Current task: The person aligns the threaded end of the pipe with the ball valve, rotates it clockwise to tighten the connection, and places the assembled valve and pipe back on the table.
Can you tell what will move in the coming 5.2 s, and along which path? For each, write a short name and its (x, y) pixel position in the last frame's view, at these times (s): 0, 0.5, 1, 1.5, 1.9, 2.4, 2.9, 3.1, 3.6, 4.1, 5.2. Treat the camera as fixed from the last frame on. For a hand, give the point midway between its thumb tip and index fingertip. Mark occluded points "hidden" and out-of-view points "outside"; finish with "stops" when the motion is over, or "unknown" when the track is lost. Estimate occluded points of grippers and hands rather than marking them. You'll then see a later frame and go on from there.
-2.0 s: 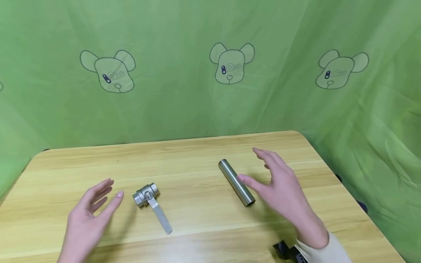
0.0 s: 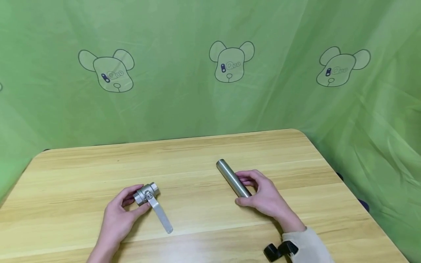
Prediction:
steel ball valve with lever handle: (147, 196) (146, 194) (145, 192) (150, 192) (158, 193) (167, 196) stops
threaded steel pipe: (234, 181) (234, 181) (233, 179) (228, 179) (218, 180) (208, 188) (209, 187) (208, 187) (208, 188) (206, 190) (204, 191)
left hand: (158, 193) (156, 192) (154, 191) (157, 192) (167, 193) (176, 194) (177, 194) (179, 194) (175, 194) stops
right hand: (246, 186) (247, 186) (250, 183) (251, 179) (242, 178) (233, 183) (233, 183) (233, 182) (233, 181) (231, 181) (228, 184)

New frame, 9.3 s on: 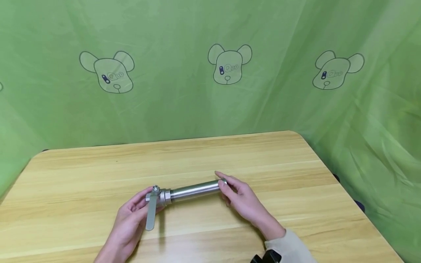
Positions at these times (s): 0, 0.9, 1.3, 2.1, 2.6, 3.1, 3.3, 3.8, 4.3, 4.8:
right hand: (227, 177) (228, 179) (229, 181) (229, 180) (228, 181) (229, 183) stops

